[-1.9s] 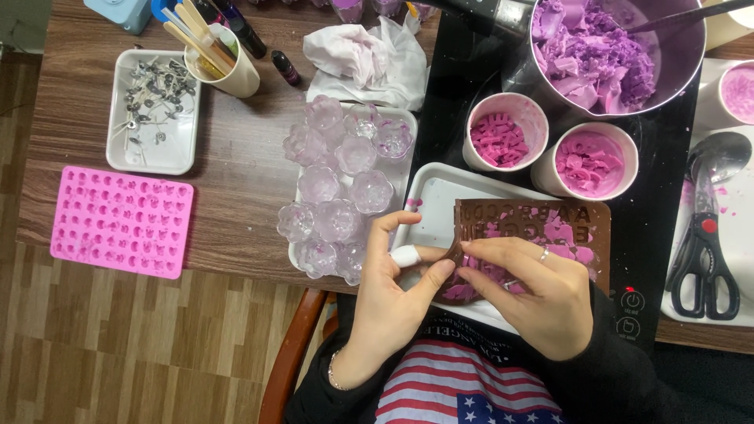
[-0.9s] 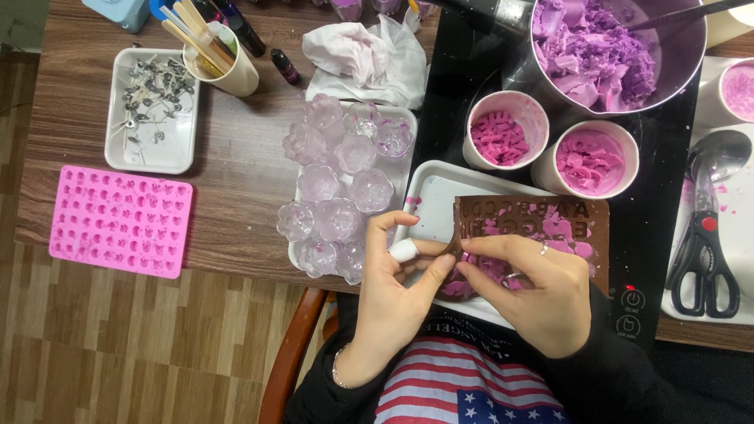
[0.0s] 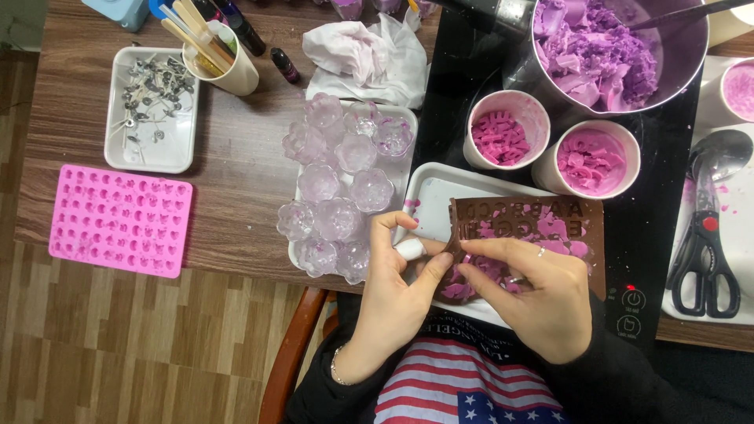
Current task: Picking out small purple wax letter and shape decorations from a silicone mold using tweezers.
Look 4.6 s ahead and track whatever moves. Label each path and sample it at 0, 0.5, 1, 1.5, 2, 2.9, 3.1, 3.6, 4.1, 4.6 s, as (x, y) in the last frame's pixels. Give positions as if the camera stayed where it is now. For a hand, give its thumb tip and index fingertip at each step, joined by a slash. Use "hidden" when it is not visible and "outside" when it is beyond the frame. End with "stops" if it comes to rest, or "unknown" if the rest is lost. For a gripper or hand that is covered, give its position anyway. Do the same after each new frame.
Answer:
brown silicone alphabet mold: (524, 244) (523, 244) (524, 244) (521, 246) (515, 245) (509, 243) stops
metal tweezers: hidden hidden hidden hidden hidden hidden hidden hidden (593, 246) (605, 236)
pink wax letter O: hidden hidden hidden hidden hidden (504, 263) (506, 280) (517, 254) (508, 173) hidden
left hand: (446, 257)/(418, 225) (443, 253)/(413, 239) (444, 259)/(406, 239) (439, 259)/(400, 238) (429, 252)/(403, 244) (485, 284)/(473, 245) (510, 302)/(501, 263) (520, 273)/(516, 236) (511, 188)/(504, 161) (500, 159)/(488, 122)
right hand: (465, 271)/(467, 240) (465, 268)/(467, 235) (466, 264)/(470, 235) (470, 264)/(469, 241) (481, 263)/(481, 244) (509, 272)/(516, 253) (508, 286)/(524, 270) (535, 257)/(543, 242) (545, 231)/(537, 192) (552, 225)/(544, 201)

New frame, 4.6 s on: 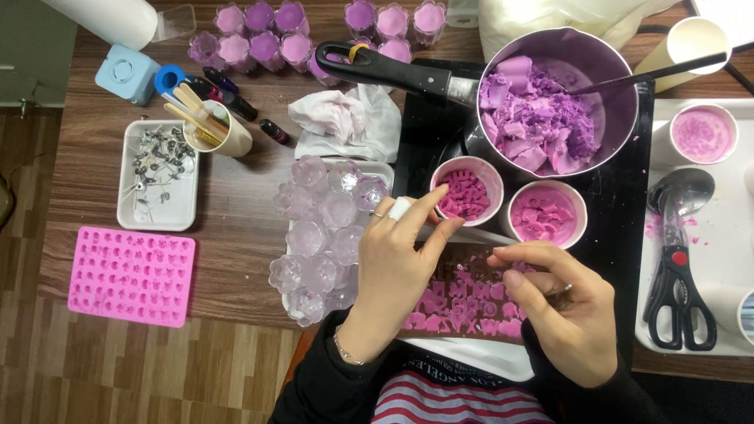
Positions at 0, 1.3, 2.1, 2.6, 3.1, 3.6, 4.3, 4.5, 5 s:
brown silicone alphabet mold: (474, 292) (480, 304) (481, 306) (489, 290) (489, 256) stops
metal tweezers: (558, 290) (589, 312) hidden hidden hidden hidden hidden hidden hidden
left hand: (457, 223)/(444, 190) (408, 323)/(389, 290) (418, 321)/(403, 292) (425, 298)/(402, 250) (415, 290)/(408, 276) (419, 302)/(410, 300) (418, 306)/(409, 309) (418, 302)/(411, 288) (405, 313)/(410, 299)
right hand: (512, 279)/(504, 256) (547, 288)/(572, 260) (559, 288)/(562, 270) (589, 288)/(596, 276) (580, 295)/(592, 285) (542, 303)/(555, 304) (534, 304)/(556, 320) (536, 307)/(550, 296) (539, 312)/(549, 307)

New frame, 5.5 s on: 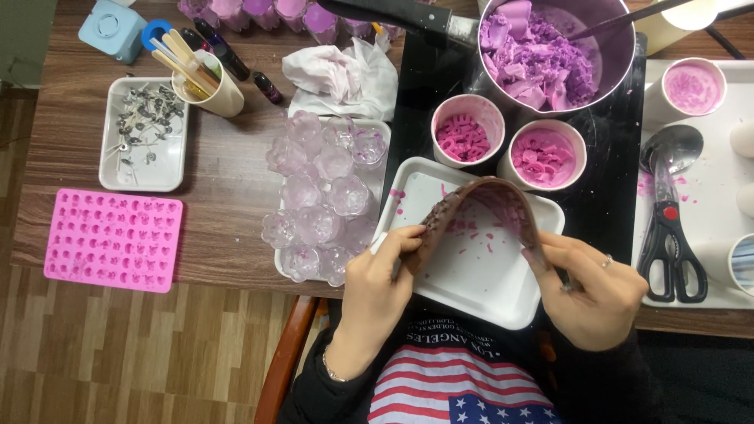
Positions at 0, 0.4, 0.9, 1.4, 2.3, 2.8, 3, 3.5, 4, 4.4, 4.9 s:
brown silicone alphabet mold: (487, 192) (485, 185) (485, 187) (484, 188) (482, 196) (486, 219) (481, 220) (478, 221) (475, 231) (460, 239) (462, 237)
left hand: (409, 255)/(417, 234) (408, 247)/(411, 229) (405, 249)/(410, 229) (441, 243)/(424, 207) (440, 235)/(432, 197) (415, 216)/(408, 190) (417, 218)/(417, 186) (416, 227)/(406, 188) (405, 230)/(408, 207) (405, 242)/(409, 224) (418, 244)/(394, 210)
right hand: (527, 246)/(538, 245) (532, 240)/(545, 228) (535, 242)/(548, 234) (526, 240)/(541, 214) (544, 225)/(546, 208) (563, 239)/(570, 211) (542, 246)/(555, 214) (555, 235)/(553, 218) (527, 214)/(528, 190) (520, 204)/(521, 183) (446, 270)/(446, 234)

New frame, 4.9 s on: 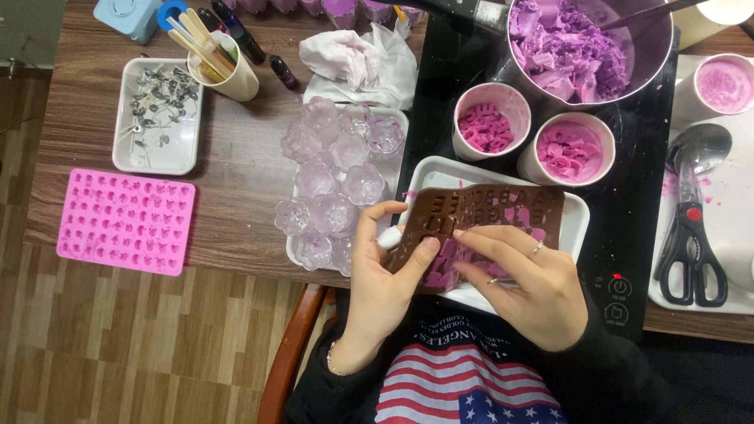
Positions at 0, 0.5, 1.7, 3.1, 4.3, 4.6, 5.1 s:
metal tweezers: hidden hidden hidden (578, 231) (555, 241) (560, 252) (557, 245)
small pink wax letter: hidden hidden (480, 249) (475, 251) (488, 261) stops
left hand: (431, 241)/(407, 205) (443, 242)/(411, 205) (439, 238)/(419, 202) (476, 267)/(474, 238) (482, 271)/(487, 246) stops
right hand: (459, 268)/(461, 232) (456, 266)/(463, 228) (489, 256)/(489, 241) (560, 235)/(558, 211) (530, 255)/(531, 231) (531, 265)/(537, 245) (534, 260)/(538, 234)

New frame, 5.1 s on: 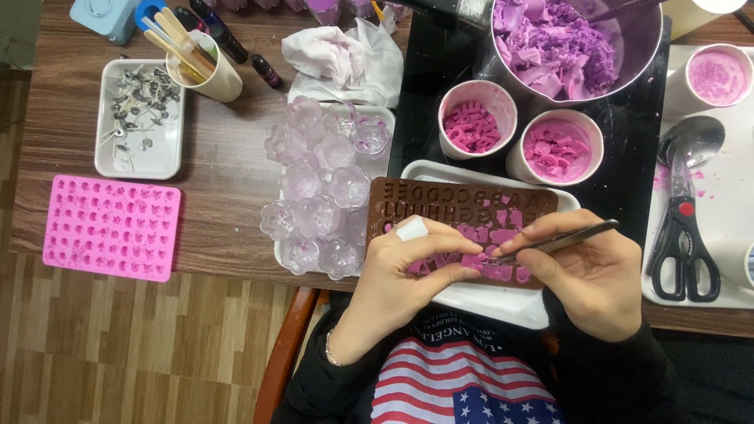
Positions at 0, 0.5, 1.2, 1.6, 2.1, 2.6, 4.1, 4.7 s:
right hand: (528, 257)/(532, 231) (524, 255)/(525, 233) (528, 251)/(529, 229) (530, 252)/(532, 228) (528, 248)/(529, 222) (526, 252)/(527, 229) (529, 245)/(530, 217) (534, 243)/(531, 218)

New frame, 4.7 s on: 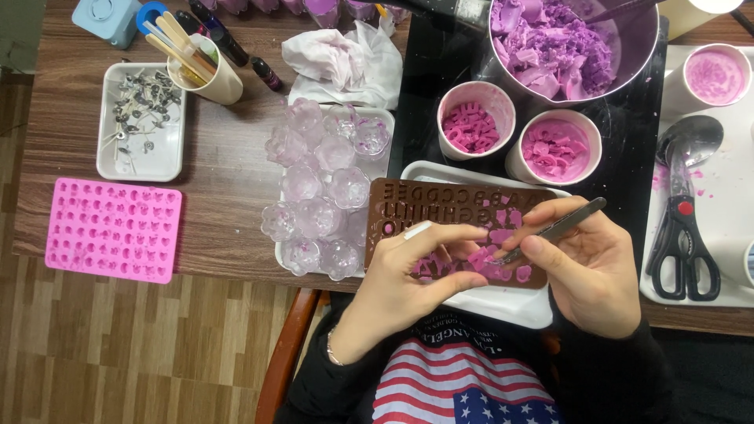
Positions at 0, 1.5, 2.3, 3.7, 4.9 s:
metal tweezers: (549, 232) (545, 239) (554, 255) stops
small pink wax letter: (482, 256) (476, 265) stops
left hand: (483, 284)/(480, 232) (483, 277)/(471, 251) (478, 282)/(473, 255) (478, 285)/(482, 256) (476, 284)/(482, 254)
right hand: (533, 242)/(530, 218) (525, 252)/(526, 224) (520, 265)/(525, 246) (531, 260)/(533, 234) (523, 263)/(527, 242)

